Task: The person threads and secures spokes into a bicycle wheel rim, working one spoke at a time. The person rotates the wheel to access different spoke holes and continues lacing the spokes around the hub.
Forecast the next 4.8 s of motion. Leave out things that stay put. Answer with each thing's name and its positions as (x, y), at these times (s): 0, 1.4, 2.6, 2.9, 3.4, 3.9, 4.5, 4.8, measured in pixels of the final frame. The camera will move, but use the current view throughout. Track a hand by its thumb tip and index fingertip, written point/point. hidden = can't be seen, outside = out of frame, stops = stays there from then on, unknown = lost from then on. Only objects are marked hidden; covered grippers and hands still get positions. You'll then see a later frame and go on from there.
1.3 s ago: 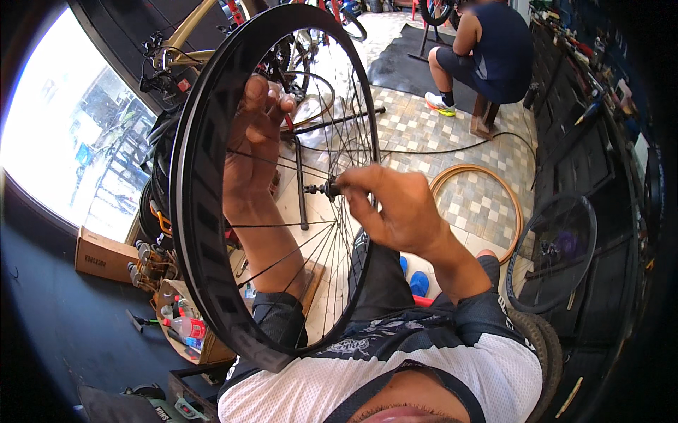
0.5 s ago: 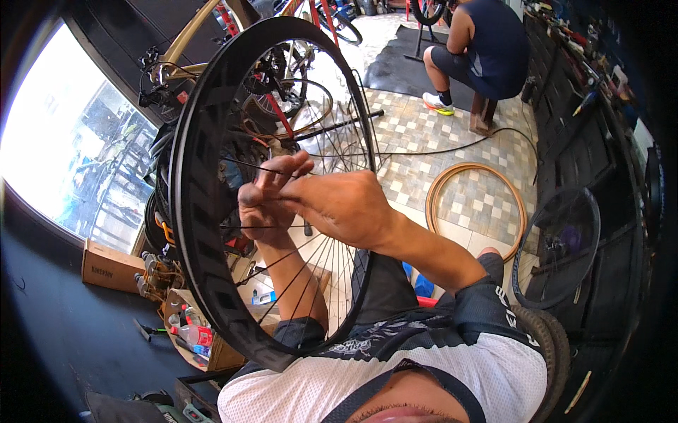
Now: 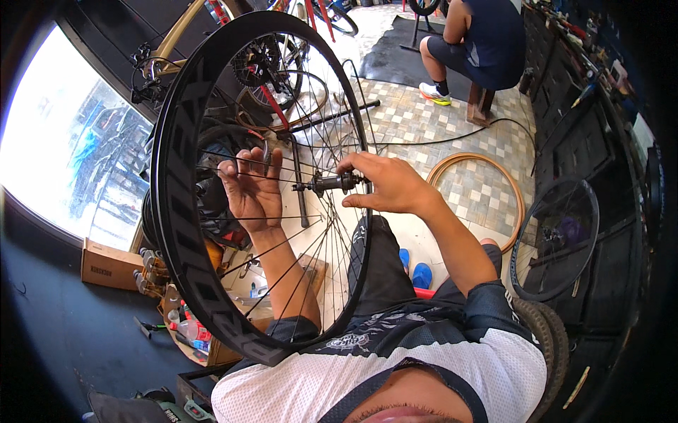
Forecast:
thin black spoke: (278, 180) (279, 177) (312, 198) hidden hidden hidden (463, 164) (337, 184)
left hand: (220, 177)/(229, 176) (251, 198)/(247, 173) (287, 207)/(288, 205) (240, 150)/(244, 134) (221, 120)/(250, 85) (222, 119)/(251, 93) (204, 117)/(230, 94) (205, 113)/(226, 89)
right hand: (346, 203)/(343, 170) (340, 199)/(336, 185) (356, 195)/(356, 183) (361, 194)/(364, 183) (374, 189)/(374, 184) (386, 196)/(384, 193) (477, 177)/(473, 164) (364, 195)/(361, 179)

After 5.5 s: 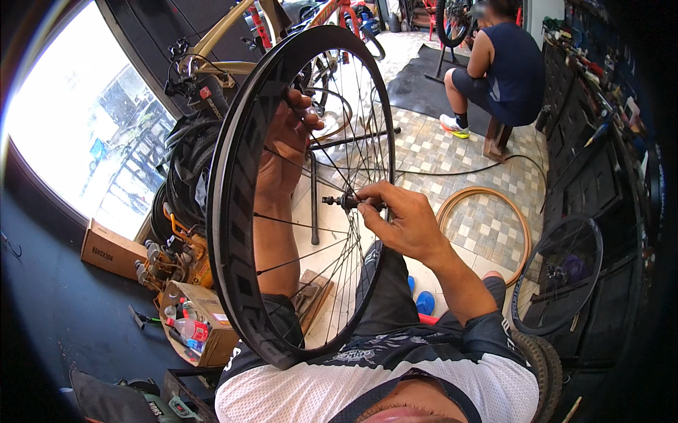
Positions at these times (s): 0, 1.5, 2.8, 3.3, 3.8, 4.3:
thin black spoke: (332, 162) (334, 152) (305, 129) (322, 132) (324, 139) hidden
thin black spoke: (297, 167) (306, 170) (298, 164) (310, 165) (325, 168) (443, 185)
left hand: (266, 109)/(287, 96) (273, 113)/(298, 96) (261, 141)/(270, 107) (285, 159)/(283, 129) (296, 143)/(269, 119) (263, 161)/(275, 139)
right hand: (360, 209)/(362, 193) (346, 192)/(349, 177) (318, 182)/(316, 169) (325, 186)/(320, 166) (334, 183)/(335, 171) (440, 186)/(443, 180)

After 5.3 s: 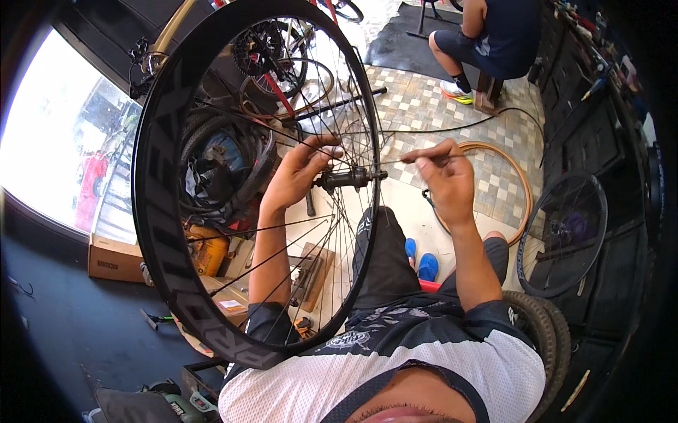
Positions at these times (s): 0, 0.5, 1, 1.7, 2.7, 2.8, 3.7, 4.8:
black deep-rim bicycle wheel: (260, 178) (270, 171) (267, 172) (283, 167) (277, 172) (277, 173) (269, 173) (265, 174)
thin black spoke: (390, 162) (391, 166) (313, 163) (377, 190) (372, 156) (371, 156) (281, 169) (272, 169)
left hand: (326, 150)/(334, 144) (328, 171)/(336, 157) (283, 157)/(286, 152) (311, 186)/(313, 183) (218, 163)/(231, 123) (219, 164)/(233, 132) (221, 167)/(229, 139) (221, 158)/(228, 135)
right hand: (414, 172)/(419, 167) (370, 175)/(369, 166) (370, 203)/(364, 156) (360, 187)/(366, 171) (361, 172)/(349, 171) (362, 172)/(349, 169) (322, 192)/(302, 171) (294, 195)/(297, 173)

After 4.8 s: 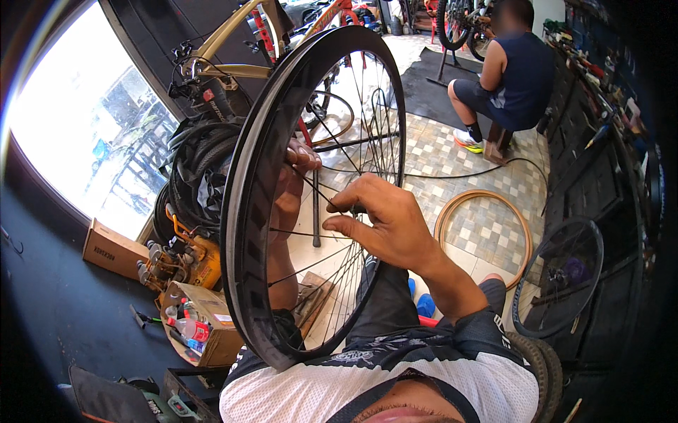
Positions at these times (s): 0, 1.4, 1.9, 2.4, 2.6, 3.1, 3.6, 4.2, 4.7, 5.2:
black deep-rim bicycle wheel: (312, 197) (320, 196) (323, 200) (312, 205) (316, 202) (329, 193) stops
thin black spoke: (320, 194) (319, 185) (330, 197) (314, 228) (314, 234) hidden hidden hidden hidden hidden
left hand: (282, 175)/(289, 157) (275, 173)/(293, 145) (280, 167)/(293, 147) (310, 92)/(328, 68) (326, 106)/(344, 77) (292, 140)/(306, 121) (287, 151)/(307, 128) (306, 142)/(322, 117) (295, 145)/(311, 119) (304, 140)/(321, 114)
right hand: (331, 220)/(335, 201) (331, 206)/(328, 191) (373, 125)/(371, 113) (358, 143)/(350, 132) (365, 143)/(355, 131) (354, 179)/(343, 160) (360, 189)/(350, 170) (368, 187)/(360, 171) (353, 188)/(356, 173) (356, 178)/(360, 165)

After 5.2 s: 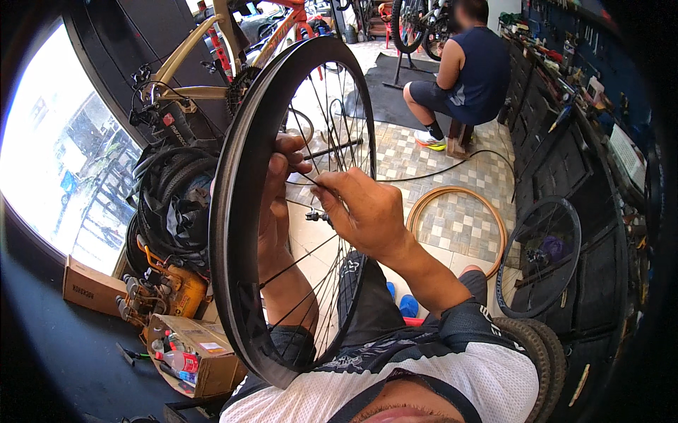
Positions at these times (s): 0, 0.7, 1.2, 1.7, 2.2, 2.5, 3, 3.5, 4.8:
black deep-rim bicycle wheel: (292, 211) (289, 214) (298, 210) (299, 212) (299, 214) (296, 213) (287, 211) (272, 212) (283, 208)
thin black spoke: (312, 182) (316, 185) (322, 155) (318, 145) (320, 152) (333, 102) (338, 98) (410, 184) (393, 211)
left hand: (263, 161)/(277, 132) (271, 154)/(236, 110) (255, 165)/(258, 113) (299, 115)/(308, 107) (306, 104)/(319, 116) (318, 99)/(326, 115) (306, 106)/(316, 122) (307, 177)/(324, 194) (313, 196)/(319, 178)
right hand: (319, 193)/(321, 179) (345, 180)/(350, 172) (336, 159)/(349, 159) (327, 154)/(341, 159) (328, 163)/(348, 167) (341, 84)/(352, 85) (339, 80)/(345, 84) (482, 148)/(477, 154) (424, 216)/(426, 218)

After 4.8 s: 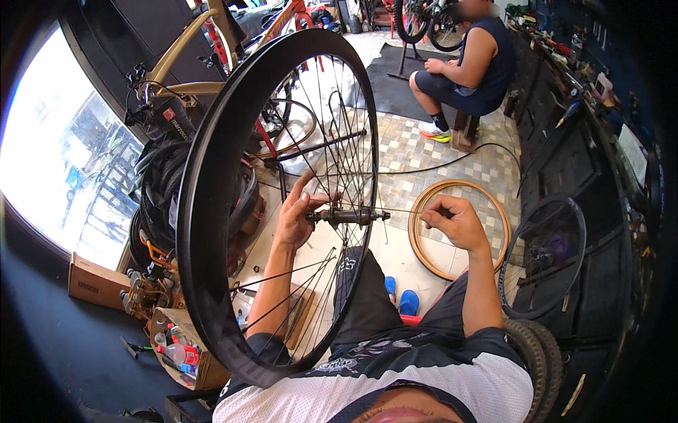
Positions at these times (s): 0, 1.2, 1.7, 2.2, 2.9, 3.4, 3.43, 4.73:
black deep-rim bicycle wheel: (279, 205) (272, 208) (288, 201) (284, 205) (289, 211) (278, 224) (278, 225) (278, 216)
thin black spoke: (390, 209) (330, 203) (310, 198) (322, 216) (359, 200) (395, 179) (405, 167) (294, 210)
small teal spoke wrench: hidden hidden hidden (396, 231) (397, 227) (421, 200) (421, 196) hidden
left hand: (308, 193)/(316, 174) (295, 192)/(307, 195) (241, 196)/(251, 195) (278, 215)/(297, 204) (253, 175)/(270, 127) (237, 191)/(257, 159) (236, 191)/(257, 160) (241, 168)/(258, 159)
right hand: (422, 216)/(424, 218) (360, 215)/(361, 196) (359, 230)/(363, 209) (365, 210)/(351, 203) (368, 192)/(355, 197) (429, 143)/(414, 146) (436, 138)/(420, 138) (289, 205)/(294, 182)

